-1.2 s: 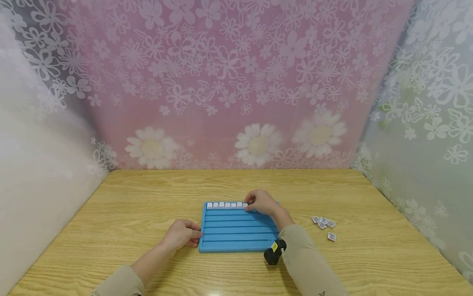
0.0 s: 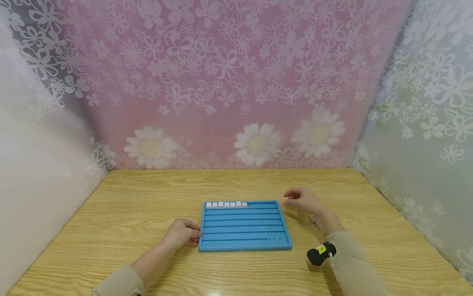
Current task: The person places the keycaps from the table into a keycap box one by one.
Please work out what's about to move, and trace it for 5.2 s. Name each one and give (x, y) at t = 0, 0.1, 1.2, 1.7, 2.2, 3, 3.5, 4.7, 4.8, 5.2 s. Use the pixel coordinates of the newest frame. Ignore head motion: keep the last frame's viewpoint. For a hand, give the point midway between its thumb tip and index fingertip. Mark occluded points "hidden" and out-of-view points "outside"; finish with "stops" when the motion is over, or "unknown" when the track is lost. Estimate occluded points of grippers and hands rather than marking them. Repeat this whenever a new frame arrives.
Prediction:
white keycap: (313, 219) (313, 219) (315, 218) (314, 218) (314, 218) (313, 211) (308, 206) (293, 203) (291, 203) (286, 204)
right hand: (289, 199) (296, 199) (316, 219) (317, 219) (316, 219) (313, 211) (309, 206) (295, 203) (293, 203) (289, 205)

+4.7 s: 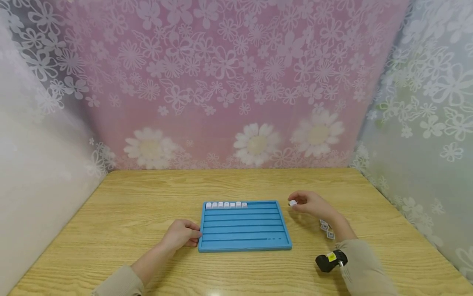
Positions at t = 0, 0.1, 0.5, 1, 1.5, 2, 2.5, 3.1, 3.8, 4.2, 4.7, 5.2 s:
white keycap: (293, 203) (290, 202) (286, 204) (279, 204) (271, 205) (267, 206) (262, 204) (259, 201) (254, 199) (251, 202) stops
right hand: (294, 203) (292, 202) (288, 205) (282, 204) (273, 205) (269, 206) (265, 204) (262, 201) (259, 199) (256, 203) stops

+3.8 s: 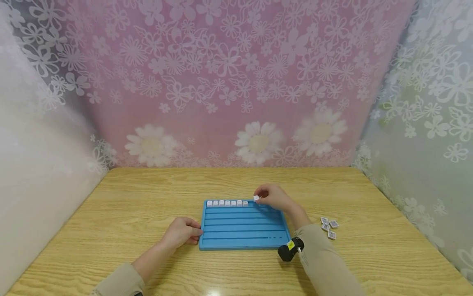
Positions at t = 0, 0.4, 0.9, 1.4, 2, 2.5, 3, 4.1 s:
right hand: (260, 198) (257, 201) (256, 203) (257, 203) (256, 203) (263, 197) (284, 194) (333, 212)

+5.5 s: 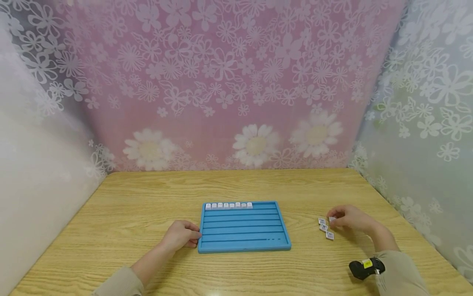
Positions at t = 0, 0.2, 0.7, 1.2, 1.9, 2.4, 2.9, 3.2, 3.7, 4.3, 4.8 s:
white keycap: (333, 220) (331, 218) (326, 214) (317, 211) (303, 205) (296, 206) (289, 206) (285, 207) (282, 209) (276, 207) (272, 202)
right hand: (332, 221) (331, 219) (326, 214) (317, 209) (305, 206) (299, 206) (291, 208) (287, 208) (282, 208) (279, 207) (274, 203)

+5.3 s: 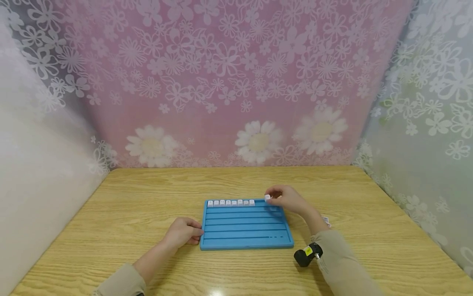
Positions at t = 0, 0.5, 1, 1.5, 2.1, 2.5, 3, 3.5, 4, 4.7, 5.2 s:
white keycap: (268, 197) (263, 198) (260, 201) stops
right hand: (270, 198) (266, 199) (265, 201) (264, 202) (263, 202) (262, 202) (267, 200) (285, 199) (312, 204) (329, 217) (323, 219)

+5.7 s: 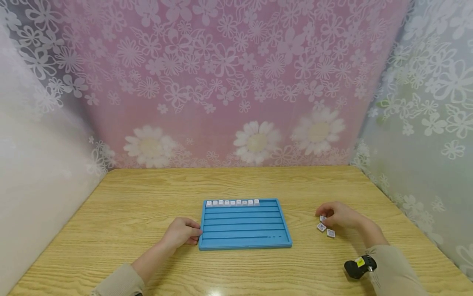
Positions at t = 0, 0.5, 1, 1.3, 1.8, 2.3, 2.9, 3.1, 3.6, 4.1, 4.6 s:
white keycap: (323, 218) (318, 211) (309, 207) (304, 206) (298, 204) (293, 202) (282, 199) (278, 198) (271, 195) stops
right hand: (321, 218) (317, 209) (310, 207) (306, 206) (301, 205) (296, 203) (286, 199) (282, 198) (274, 195) stops

